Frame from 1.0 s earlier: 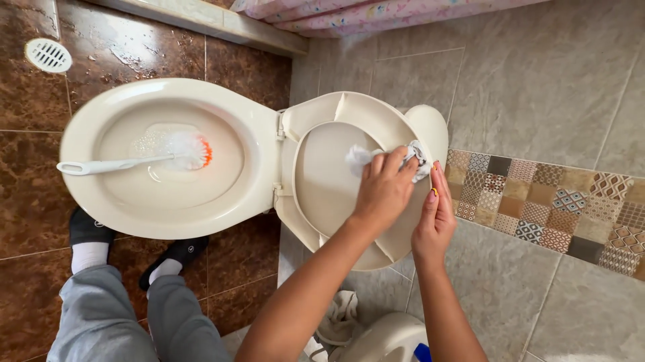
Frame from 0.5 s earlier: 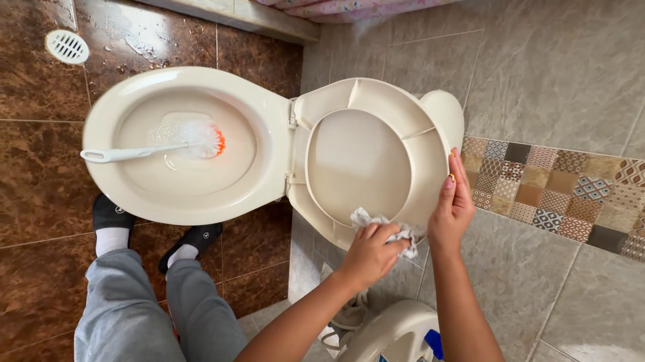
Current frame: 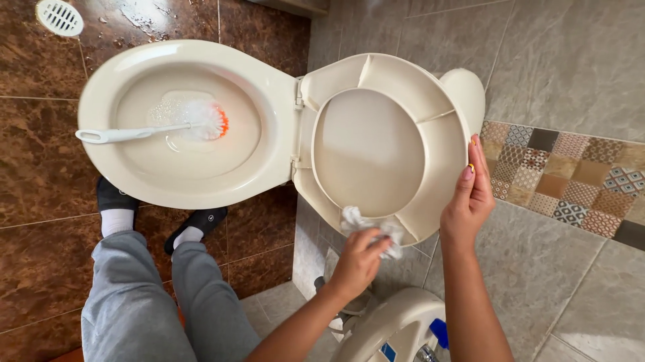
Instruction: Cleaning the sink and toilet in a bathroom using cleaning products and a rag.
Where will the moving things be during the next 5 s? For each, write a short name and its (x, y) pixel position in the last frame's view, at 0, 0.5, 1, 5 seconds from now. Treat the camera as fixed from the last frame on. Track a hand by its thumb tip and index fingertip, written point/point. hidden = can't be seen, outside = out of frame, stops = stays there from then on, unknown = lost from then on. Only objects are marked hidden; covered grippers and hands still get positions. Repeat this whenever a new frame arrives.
white cleaning rag: (371, 229) (351, 227) (329, 218) (241, 56)
left hand: (380, 256)/(394, 243) (360, 249)/(370, 240) (340, 235)/(347, 223) (235, 62)/(235, 55)
right hand: (467, 168)/(471, 144) (466, 165)/(470, 141) (468, 165)/(472, 141) (320, 243)/(327, 228)

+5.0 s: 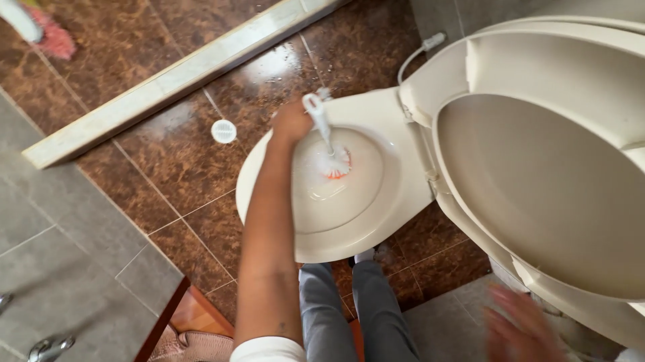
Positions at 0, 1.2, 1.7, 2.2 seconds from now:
white cleaning rag: (321, 97) hidden (418, 216) (233, 213)
left hand: (316, 108)/(316, 98) (340, 232)/(340, 231) (392, 218)/(388, 209) (253, 230)/(237, 211)
right hand: (468, 316)/(471, 300) (439, 288)/(432, 270) (453, 288)/(447, 272) (417, 289)/(410, 272)

